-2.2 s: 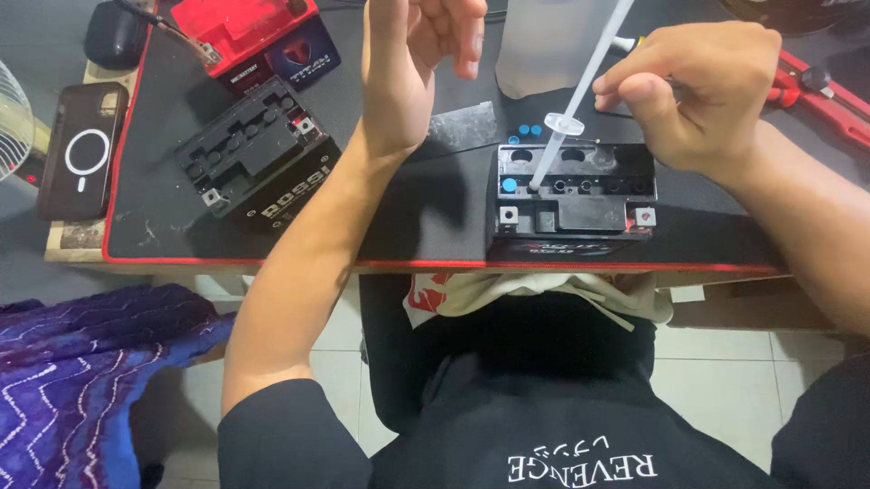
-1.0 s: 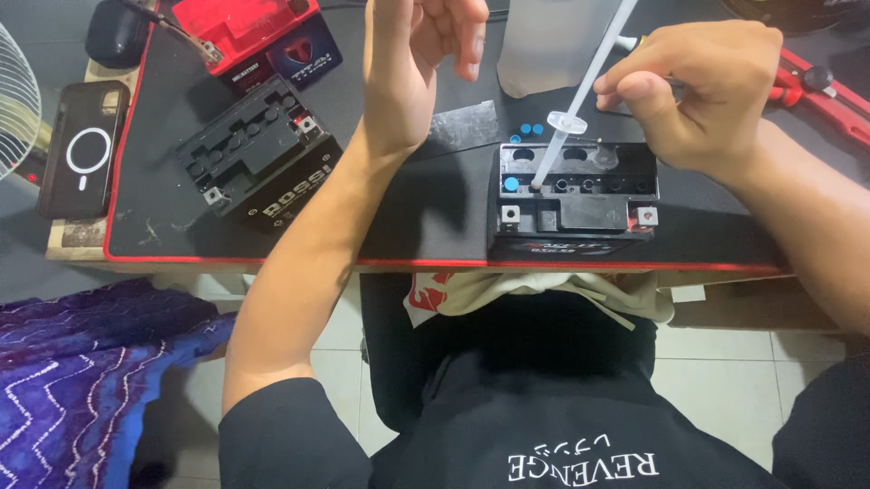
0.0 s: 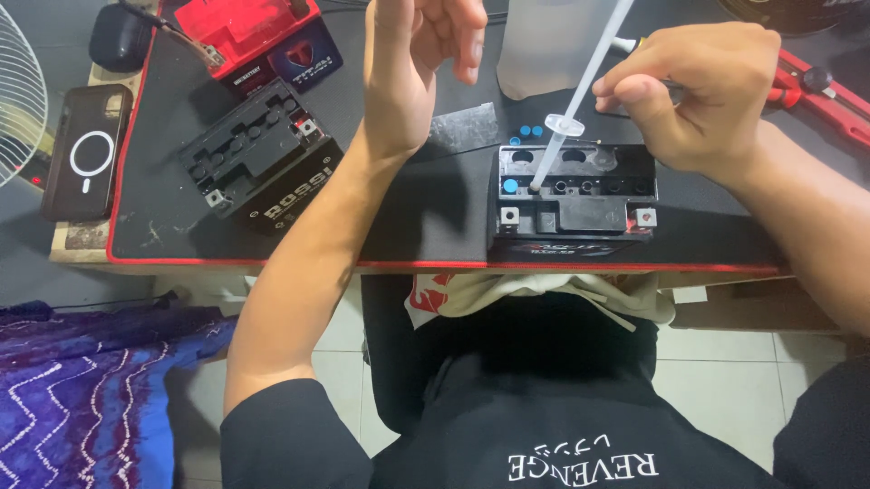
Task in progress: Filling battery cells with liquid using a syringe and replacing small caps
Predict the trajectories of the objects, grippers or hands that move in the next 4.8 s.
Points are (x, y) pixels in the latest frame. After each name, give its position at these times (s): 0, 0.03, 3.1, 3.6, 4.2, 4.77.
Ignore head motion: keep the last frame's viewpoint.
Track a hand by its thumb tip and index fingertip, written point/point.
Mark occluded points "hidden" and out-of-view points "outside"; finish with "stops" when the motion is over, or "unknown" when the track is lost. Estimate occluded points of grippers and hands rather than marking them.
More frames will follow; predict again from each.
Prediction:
clear plastic syringe: (565, 125) (565, 125) hidden hidden (683, 58) (610, 127)
left hand: outside/(481, 30) outside/(481, 30) outside/(482, 35) outside/(480, 37) outside/(474, 39) (539, 85)/(545, 89)

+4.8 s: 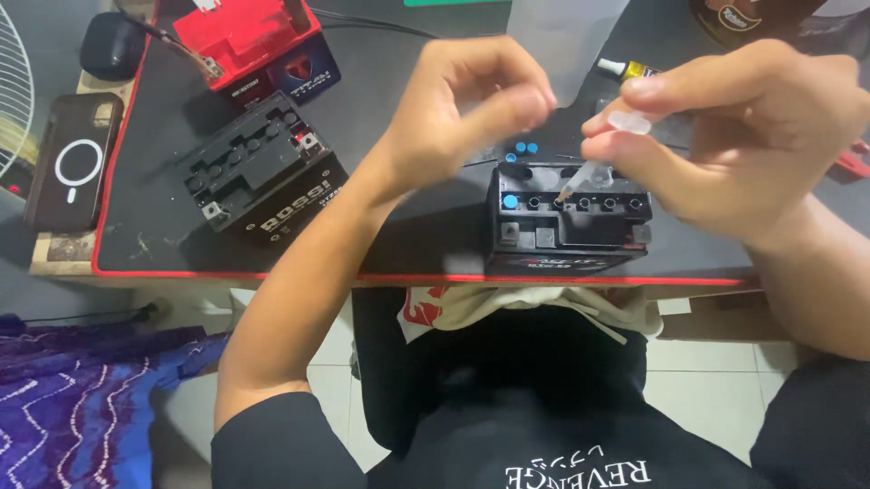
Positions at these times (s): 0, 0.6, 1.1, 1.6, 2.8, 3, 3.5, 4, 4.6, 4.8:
left hand: (543, 106)/(548, 110) (587, 213)/(581, 192) (582, 211)/(578, 193) (575, 221)/(594, 182) (537, 163)/(533, 141) (525, 142)/(534, 134) (524, 135)/(531, 127) (523, 128)/(530, 124) (525, 141)/(530, 126) (524, 136)/(530, 126)
right hand: (587, 137)/(647, 97) (589, 156)/(615, 133) (634, 106)/(681, 89) (721, 63)/(666, 55) (579, 151)/(564, 150) (585, 165)/(559, 158) (583, 167)/(552, 135) (565, 168)/(557, 141) (597, 136)/(578, 123) (590, 139)/(593, 106)

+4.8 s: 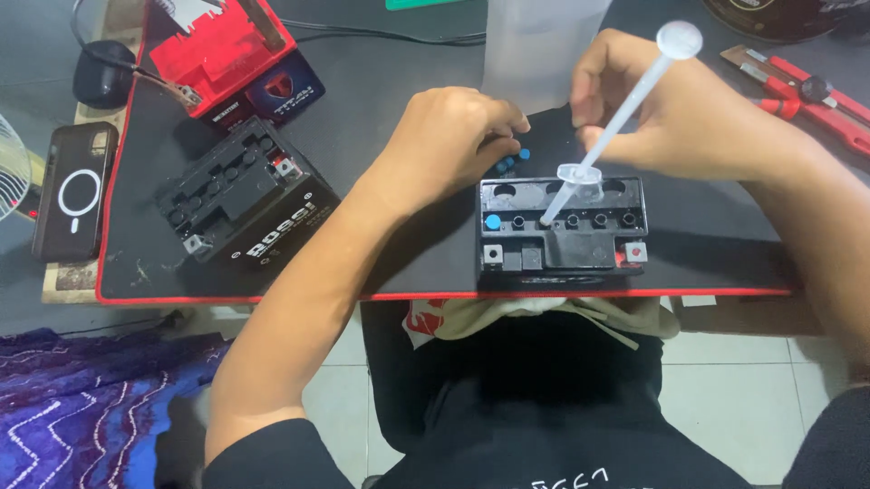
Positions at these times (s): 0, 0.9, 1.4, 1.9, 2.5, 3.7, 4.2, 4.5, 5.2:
small blue cap: hidden hidden hidden hidden (514, 133) hidden hidden hidden (533, 222)
left hand: (514, 142)/(520, 130) (520, 165)/(521, 144) (520, 172)/(524, 155) (515, 173)/(526, 151) (512, 134)/(525, 121) (523, 214)/(537, 214) (529, 217)/(547, 216) (534, 250)/(527, 250) (553, 336)/(533, 85)
right hand: (580, 145)/(581, 111) (612, 150)/(642, 78) (592, 126)/(594, 125) (578, 145)/(572, 129) (607, 157)/(576, 150) (613, 158)/(568, 134) (616, 154)/(569, 135) (622, 151)/(567, 137) (637, 166)/(618, 77)

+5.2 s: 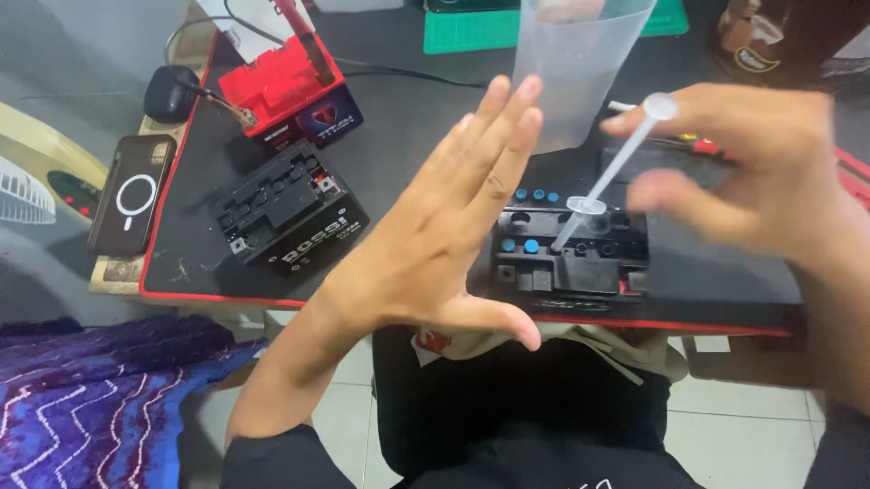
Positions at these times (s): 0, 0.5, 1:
left hand: (545, 348)/(534, 129) (557, 315)/(507, 183) (554, 316)/(505, 188)
right hand: (627, 202)/(613, 126) (581, 324)/(643, 176) (578, 313)/(623, 187)

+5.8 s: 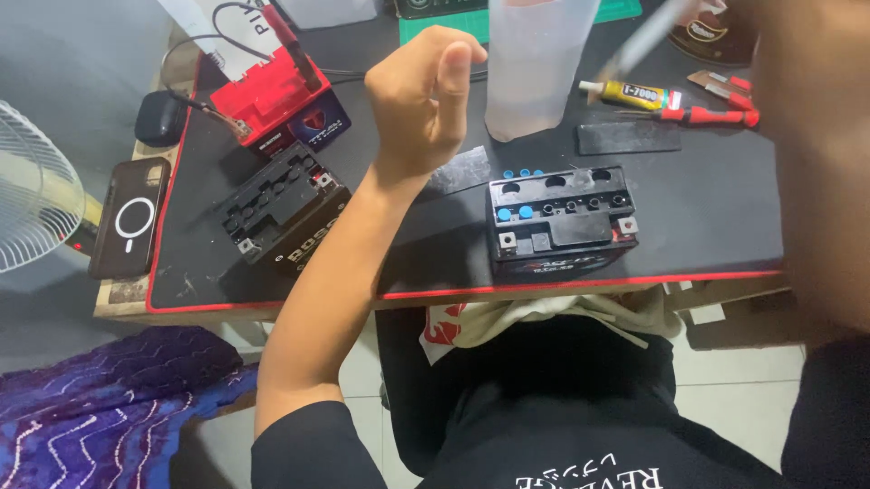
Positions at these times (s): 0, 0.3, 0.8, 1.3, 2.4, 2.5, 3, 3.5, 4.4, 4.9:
clear plastic syringe: (644, 41) (609, 118) (574, 161) (576, 169) (575, 150) stops
left hand: (454, 53)/(480, 63) (471, 72)/(496, 85) (499, 116)/(528, 142) (575, 215)/(564, 203) (534, 203)/(591, 136) (510, 104)/(578, 123) (551, 111)/(527, 142) (547, 117)/(523, 146) (541, 116)/(516, 141) (541, 122)/(511, 139)
right hand: (760, 35)/(746, 6) (584, 116)/(653, 77) (538, 178)/(579, 137) (557, 161)/(588, 140) (615, 44)/(604, 65) (602, 51)/(597, 92) (547, 110)/(557, 141) (543, 114)/(547, 138) (545, 111)/(552, 136) (548, 120)/(559, 140)

